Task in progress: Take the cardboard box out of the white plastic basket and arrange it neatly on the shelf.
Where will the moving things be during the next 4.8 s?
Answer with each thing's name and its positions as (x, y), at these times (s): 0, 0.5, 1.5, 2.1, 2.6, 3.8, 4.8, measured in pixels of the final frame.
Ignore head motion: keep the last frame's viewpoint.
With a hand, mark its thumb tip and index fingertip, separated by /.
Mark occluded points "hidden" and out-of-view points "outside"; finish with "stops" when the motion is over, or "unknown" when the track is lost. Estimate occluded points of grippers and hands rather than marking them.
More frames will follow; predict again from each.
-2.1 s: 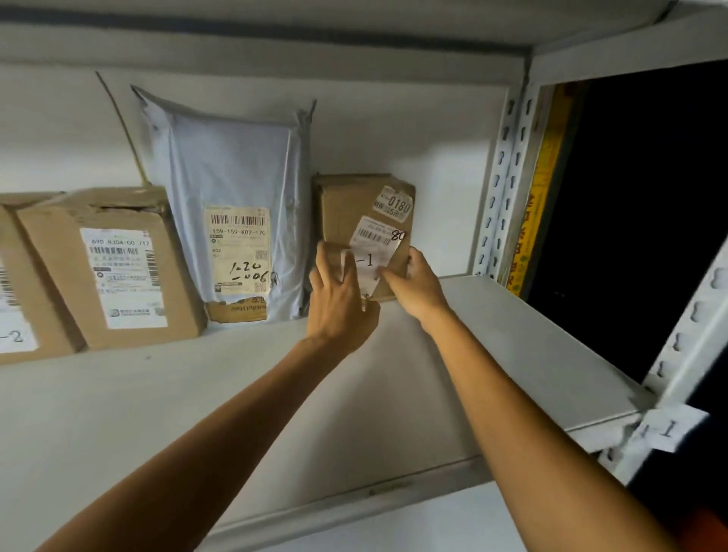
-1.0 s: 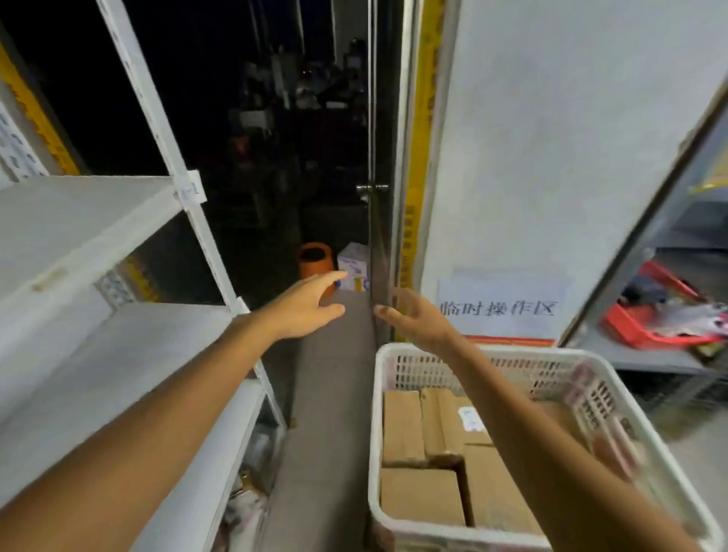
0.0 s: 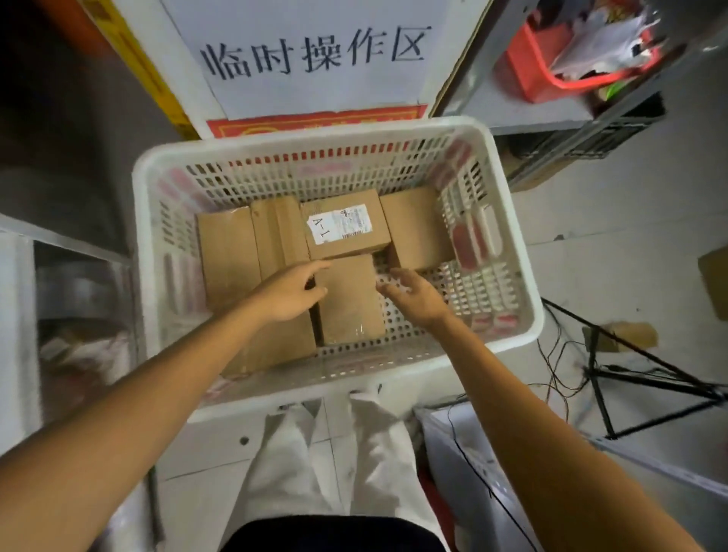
taped cardboard box with shipping label: (348, 299) (350, 294) (362, 295) (374, 276) (356, 166) hidden hidden
left hand: (327, 286)/(331, 259) (342, 313)/(330, 281) (350, 304)/(325, 283) (357, 286)/(329, 254) (325, 196)/(256, 63) unknown
right hand: (376, 281)/(389, 270) (367, 298)/(376, 288) (371, 295)/(384, 286) (386, 282)/(394, 264) (371, 187)/(394, 147) unknown

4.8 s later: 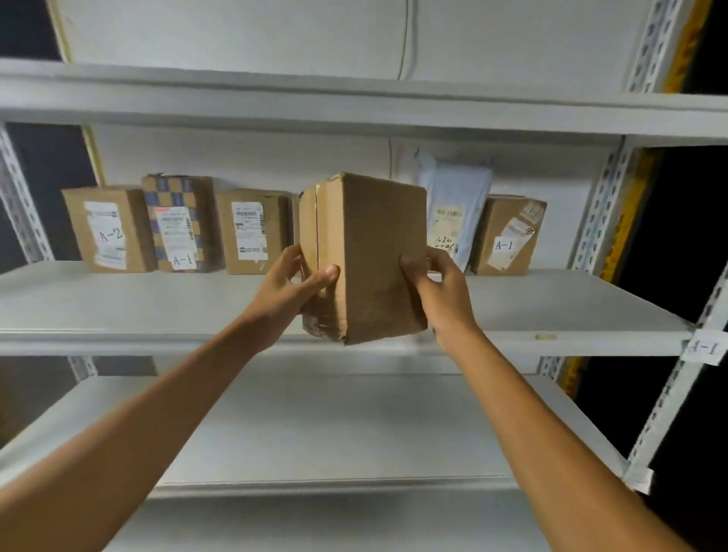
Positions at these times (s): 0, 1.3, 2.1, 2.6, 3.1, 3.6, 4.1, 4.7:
taped cardboard box with shipping label: (364, 258) (298, 257) (243, 267) (148, 269) (141, 261) (178, 256) (162, 250) (162, 250)
left hand: (337, 268)/(327, 245) (225, 263)/(233, 256) (143, 273)/(131, 240) (79, 270)/(40, 237) (53, 258)/(32, 237) (51, 252)/(37, 235) (39, 251)/(38, 246) (301, 322)/(324, 291)
right hand: (402, 252)/(409, 248) (279, 251)/(299, 231) (172, 286)/(207, 236) (115, 274)/(128, 246) (78, 258)/(114, 232) (80, 254)/(106, 233) (92, 262)/(118, 243) (331, 324)/(369, 296)

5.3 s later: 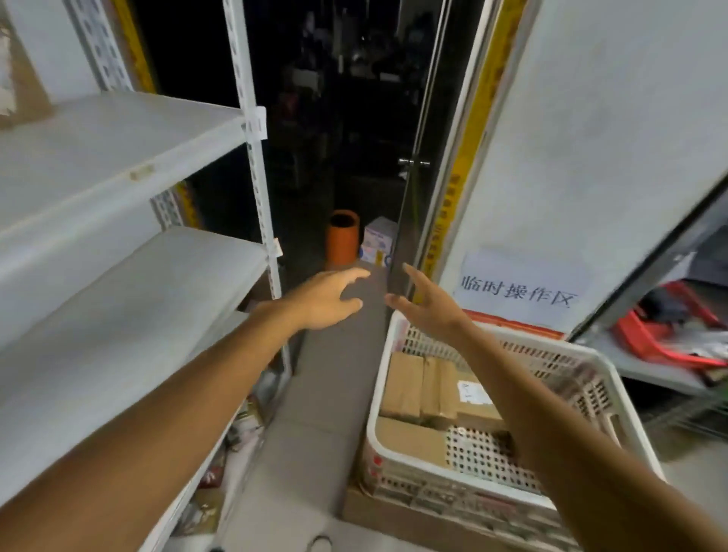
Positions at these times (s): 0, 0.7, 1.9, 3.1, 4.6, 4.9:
thick cardboard box with A-1 label: hidden (554, 386) (548, 409) (569, 451) (536, 368) (531, 352)
left hand: (360, 299)/(368, 267) (458, 381)/(461, 365) (512, 445)/(513, 433) (538, 455)/(540, 471) (486, 370)/(489, 353) (505, 350)/(481, 323)
right hand: (383, 294)/(400, 264) (491, 384)/(499, 380) (518, 441)/(553, 421) (549, 459)/(572, 456) (537, 387)/(540, 364) (529, 367)/(534, 340)

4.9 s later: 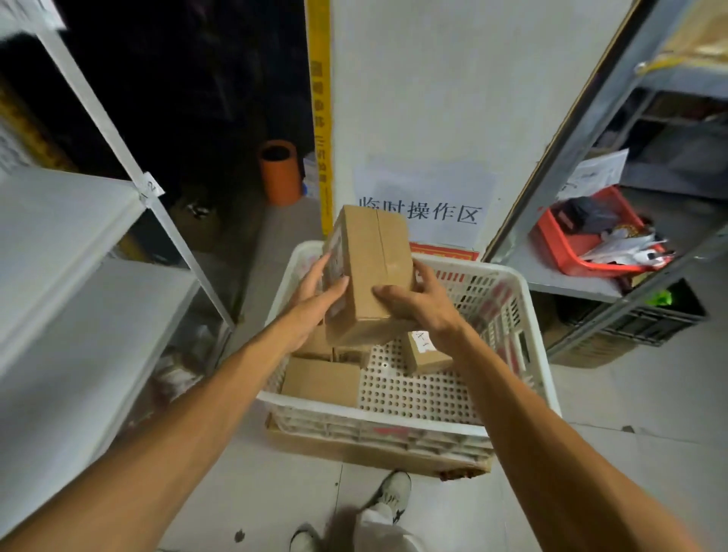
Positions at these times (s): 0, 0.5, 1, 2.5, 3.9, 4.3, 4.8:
thick cardboard box with A-1 label: (369, 274) (282, 235) (179, 173) hidden hidden hidden hidden
left hand: (351, 275)/(336, 248) (282, 260)/(274, 244) (162, 232)/(124, 186) unknown
right hand: (375, 292)/(399, 262) (327, 257)/(331, 237) (235, 228)/(237, 181) unknown

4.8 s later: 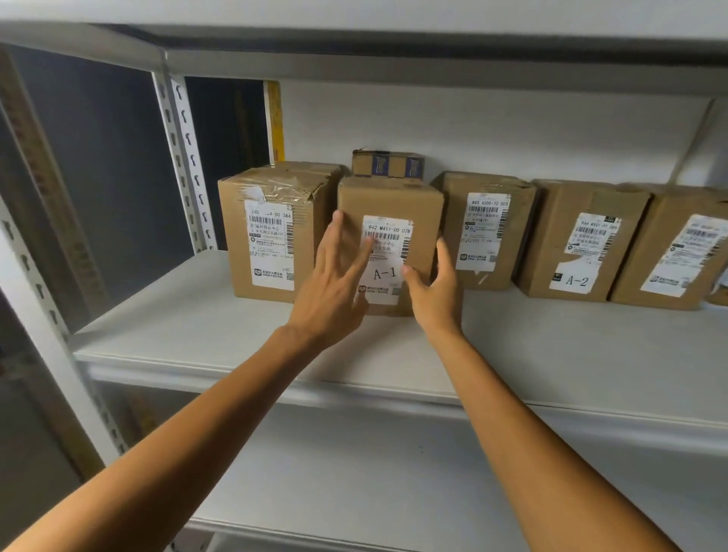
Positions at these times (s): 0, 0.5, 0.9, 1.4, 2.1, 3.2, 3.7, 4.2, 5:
thick cardboard box with A-1 label: (389, 245) (376, 240) stops
left hand: (363, 293)/(370, 230) (377, 308)/(385, 256) (517, 336)/(532, 282) outside unknown
right hand: (402, 265)/(429, 236) (399, 285)/(413, 267) (546, 342)/(570, 308) outside unknown

